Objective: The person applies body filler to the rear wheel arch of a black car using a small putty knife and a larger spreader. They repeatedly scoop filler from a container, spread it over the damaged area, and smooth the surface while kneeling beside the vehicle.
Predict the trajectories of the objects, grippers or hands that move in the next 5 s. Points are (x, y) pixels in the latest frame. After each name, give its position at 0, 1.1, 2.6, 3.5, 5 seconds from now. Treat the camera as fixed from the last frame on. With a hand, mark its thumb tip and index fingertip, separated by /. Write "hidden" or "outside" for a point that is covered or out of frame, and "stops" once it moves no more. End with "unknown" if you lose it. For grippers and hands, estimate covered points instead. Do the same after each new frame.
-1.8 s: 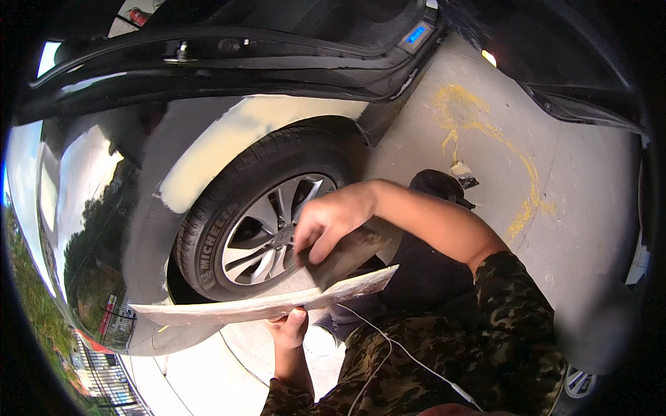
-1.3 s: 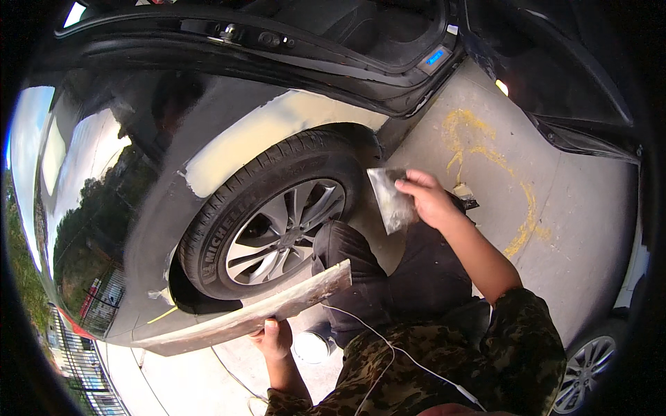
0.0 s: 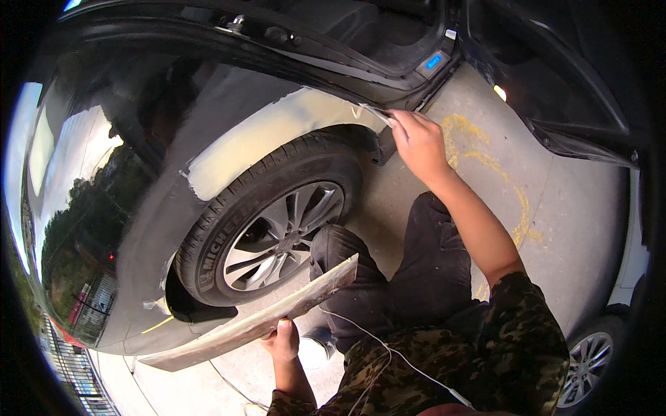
small metal putty knife: (377, 113) (364, 109) (392, 244) (364, 107) (380, 216)
long metal spreader: (257, 321) (259, 320) (266, 304) (250, 311) (268, 311)
left hand: (284, 324)/(265, 307) (290, 323)/(267, 304) (283, 316)/(267, 296) (256, 327)/(242, 307) (282, 330)/(263, 303)
right hand: (392, 121)/(390, 113) (382, 115)/(375, 103) (396, 225)/(381, 221) (379, 111)/(378, 101) (388, 218)/(382, 209)

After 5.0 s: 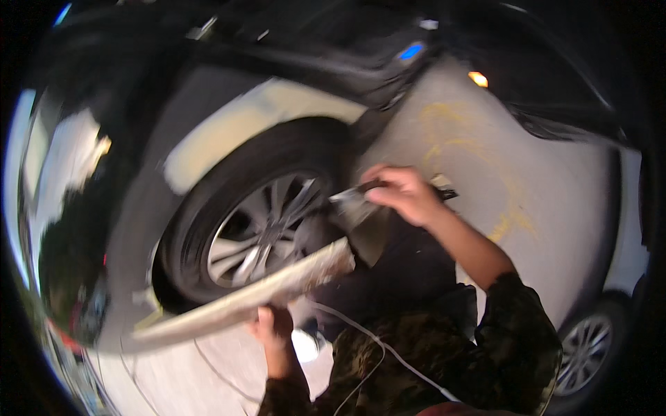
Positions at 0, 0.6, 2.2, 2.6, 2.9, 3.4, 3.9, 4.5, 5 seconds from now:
small metal putty knife: (354, 201) (288, 195) (276, 258) (268, 279) (276, 262) (325, 169) hidden hidden hidden
long metal spreader: (250, 297) (340, 241) (249, 308) (247, 329) (253, 316) (224, 284) hidden hidden hidden
left hand: (264, 316)/(245, 289) (324, 225)/(315, 219) (274, 314)/(257, 288) (273, 333)/(254, 310) (282, 323)/(266, 299) (297, 309)/(281, 246) unknown
right hand: (362, 202)/(356, 193) (308, 188)/(306, 212) unknown

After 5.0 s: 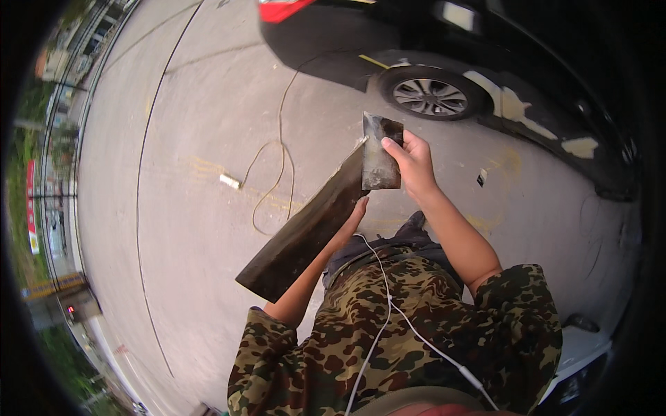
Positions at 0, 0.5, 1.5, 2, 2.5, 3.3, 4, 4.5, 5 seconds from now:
small metal putty knife: (382, 152) (223, 222) (308, 186) (270, 200) (198, 152) (221, 212) (198, 161) (208, 176) (194, 133)
long metal spreader: (310, 224) (240, 253) (189, 240) (170, 207) (187, 200) (183, 189) (183, 185) (184, 182) (188, 177)
left hand: (365, 200)/(361, 192) (273, 224)/(270, 209) (210, 236)/(207, 232) (160, 215)/(168, 222) (171, 206)/(177, 213) (164, 187)/(173, 192) (164, 182)/(174, 188) (164, 177)/(175, 186) (170, 177)/(178, 188)
right hand: (379, 141)/(375, 138) (220, 214)/(222, 210) (304, 179)/(304, 175) (264, 188)/(263, 181) (190, 145)/(207, 139) (221, 217)/(233, 210) (197, 164)/(210, 155) (211, 189)/(221, 185) (191, 137)/(208, 129)

